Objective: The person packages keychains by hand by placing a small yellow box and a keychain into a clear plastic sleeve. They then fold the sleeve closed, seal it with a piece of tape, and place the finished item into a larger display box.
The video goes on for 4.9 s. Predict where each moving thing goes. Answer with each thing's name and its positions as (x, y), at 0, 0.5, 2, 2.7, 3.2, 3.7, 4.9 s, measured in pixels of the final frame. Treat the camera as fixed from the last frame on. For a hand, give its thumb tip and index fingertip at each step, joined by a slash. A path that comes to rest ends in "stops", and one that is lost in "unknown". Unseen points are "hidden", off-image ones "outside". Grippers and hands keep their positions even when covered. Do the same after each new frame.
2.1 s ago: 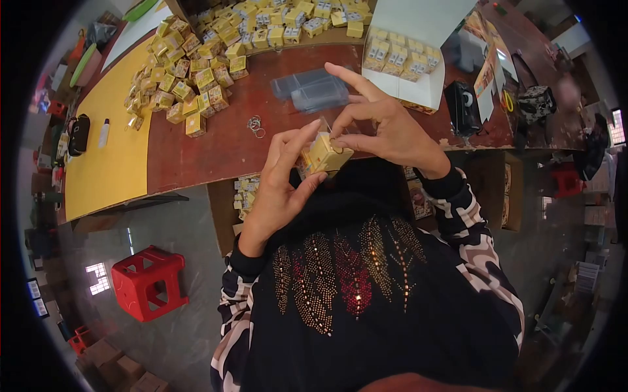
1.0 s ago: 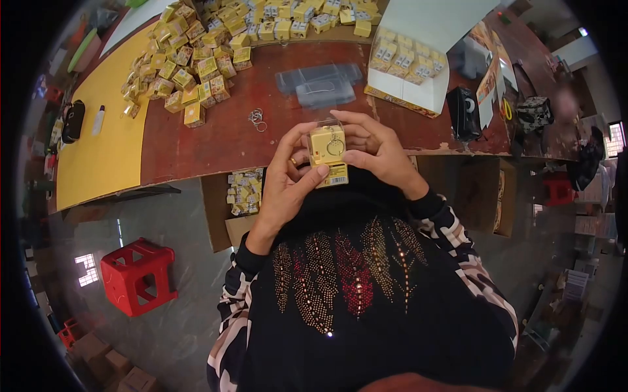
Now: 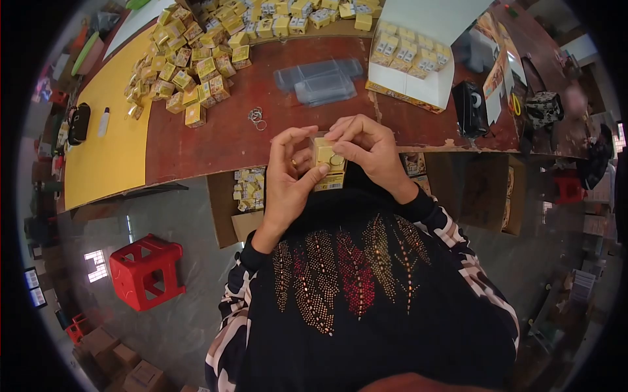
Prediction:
clear sleeve packed with yellow boxes and key ring: (330, 162) (331, 164) (310, 159) (334, 156) (348, 161) (364, 149) (352, 131)
left hand: (328, 165)/(305, 128) (330, 167)/(314, 128) (307, 159)/(299, 141) (324, 161)/(319, 143) (340, 163)/(334, 146) (353, 150)/(349, 130) (350, 143)/(348, 125)
right hand: (337, 148)/(341, 140) (335, 141)/(335, 139) (316, 146)/(311, 140) (482, 123)/(480, 129) (493, 129)/(489, 127) (484, 137)/(482, 139) (369, 140)/(383, 111)

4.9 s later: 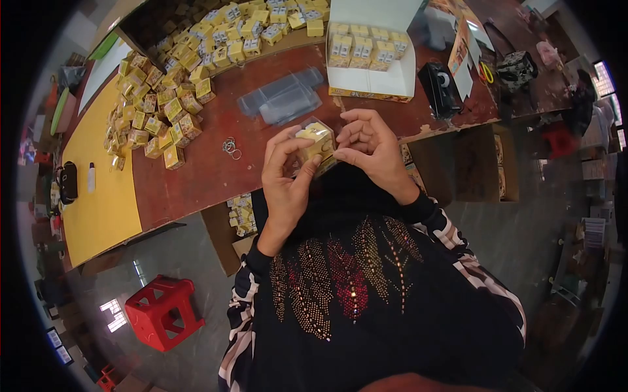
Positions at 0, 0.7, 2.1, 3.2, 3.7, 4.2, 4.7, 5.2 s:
left hand: (317, 158)/(311, 141) (319, 161)/(325, 152) (311, 165)/(321, 154) (312, 158)/(298, 140) (303, 149)/(296, 131) (306, 138)/(295, 121) (303, 144)/(290, 126) (299, 140)/(297, 123)
right hand: (337, 149)/(345, 117) (346, 129)/(341, 97) (324, 146)/(319, 133) (452, 98)/(448, 102) (454, 113)/(452, 113) (394, 137)/(392, 115) (334, 161)/(335, 126) (335, 169)/(323, 144)

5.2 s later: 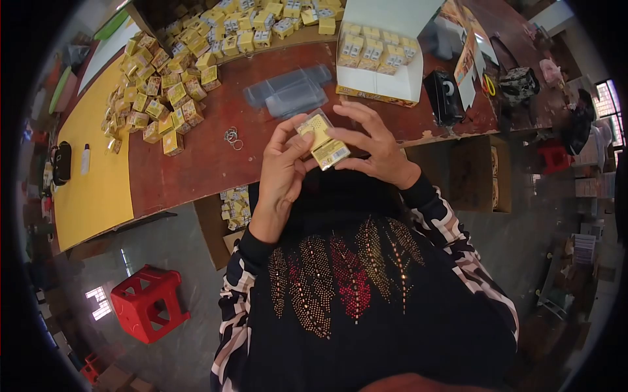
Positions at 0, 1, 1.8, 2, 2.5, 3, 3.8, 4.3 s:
clear sleeve packed with yellow boxes and key ring: (323, 139) (424, 62) (412, 59) stops
clear plastic sleeve: hidden hidden (295, 84) (293, 72) (290, 129) (273, 151) (202, 187) (240, 172)
small yellow box: (192, 113) (192, 113) (192, 113) (192, 113) (192, 113) (192, 113) (201, 118) (308, 123)
left hand: (307, 133)/(306, 117) (301, 143)/(299, 113) (285, 90)/(275, 67) (277, 79)/(269, 68) (261, 134)/(260, 121) (277, 174)/(252, 130) (187, 192)/(196, 177) (233, 183)/(227, 159)
right hand: (340, 166)/(333, 140) (430, 74)/(440, 54) (418, 70)/(414, 54) (394, 60)/(394, 42) (314, 117)/(301, 109) (289, 165)/(268, 136) (194, 123)/(191, 103) (310, 109)/(299, 112)

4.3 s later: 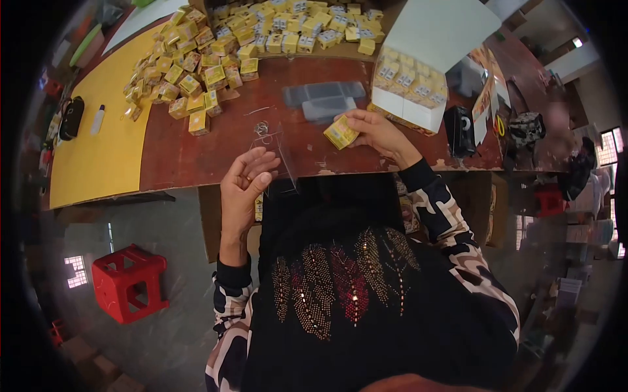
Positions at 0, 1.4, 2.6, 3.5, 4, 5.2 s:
clear plastic sleeve: (275, 163) (336, 172) (346, 173) (344, 177) (345, 180) (350, 142)
small yellow box: (341, 132) (340, 143) (344, 161) (343, 165) (344, 167) (333, 141)
left hand: (268, 172)/(263, 148) (333, 175)/(320, 150) (347, 172)/(326, 137) (346, 174)/(329, 137) (346, 172)/(338, 146) (334, 164)/(317, 143)
right hand: (347, 120)/(335, 120) (345, 151)/(340, 132) (347, 160)/(350, 145) (344, 146)/(344, 142) (347, 151)/(348, 151) (371, 166)/(358, 178)

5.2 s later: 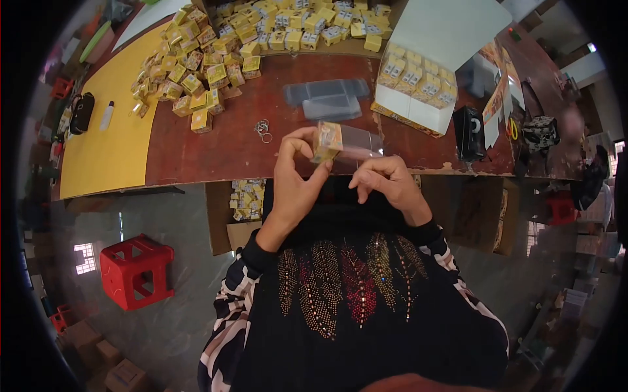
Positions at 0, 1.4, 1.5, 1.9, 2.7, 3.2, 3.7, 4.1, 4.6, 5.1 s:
clear plastic sleeve: (345, 144) (305, 165) (308, 166) (329, 168) (341, 171) (343, 200) (342, 213) (344, 217) (341, 216) (343, 204)
small yellow box: (328, 142) (301, 178) (305, 178) (323, 181) (340, 196) (343, 216) (342, 227) (343, 230) (341, 231) (342, 220)
yellow box keychain with metal ring: hidden (353, 46) (361, 63) (369, 109) (340, 168) (344, 192) (342, 207) (343, 214) (340, 213) (342, 200)
left hand: (328, 166)/(310, 144) (304, 184)/(294, 159) (308, 184)/(299, 159) (322, 187)/(318, 156) (344, 193)/(329, 141) (341, 207)/(337, 172) (333, 205)/(334, 192) (341, 205)/(343, 196) (334, 199)/(335, 195) (332, 211)/(333, 192)
right hand: (364, 170)/(352, 182) (365, 48)/(350, 29) (373, 69)/(353, 53) (390, 120)/(367, 91) (372, 148)/(342, 112) (350, 195)/(347, 174) (349, 208)/(353, 195) (349, 204)/(353, 197) (343, 199)/(348, 198) (404, 177)/(408, 162)

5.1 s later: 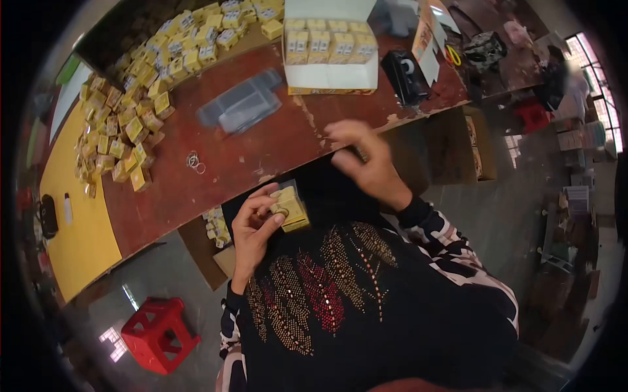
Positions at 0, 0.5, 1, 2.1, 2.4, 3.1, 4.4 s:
clear plastic sleeve: (289, 206) (291, 193) (289, 190) (276, 158) (275, 161) (285, 173) (271, 162)
small yellow box: (295, 221) (296, 210) (295, 206) (279, 168) (285, 174) (295, 186) (282, 171)
yellow box keychain with metal ring: (286, 202) (288, 188) (287, 184) (275, 158) (274, 161) (279, 167) (263, 156)
left hand: (282, 217)/(275, 198) (282, 202)/(277, 186) (280, 197)/(273, 181) (280, 177)/(284, 168) (280, 182)/(281, 171) (276, 176)/(271, 153) (253, 163)/(248, 143)
right hand: (337, 155)/(335, 138) (419, 83)/(416, 89) (422, 98)/(420, 101) (297, 163)/(291, 127) (295, 162)/(295, 130) (403, 90)/(398, 87) (423, 97)/(420, 96)

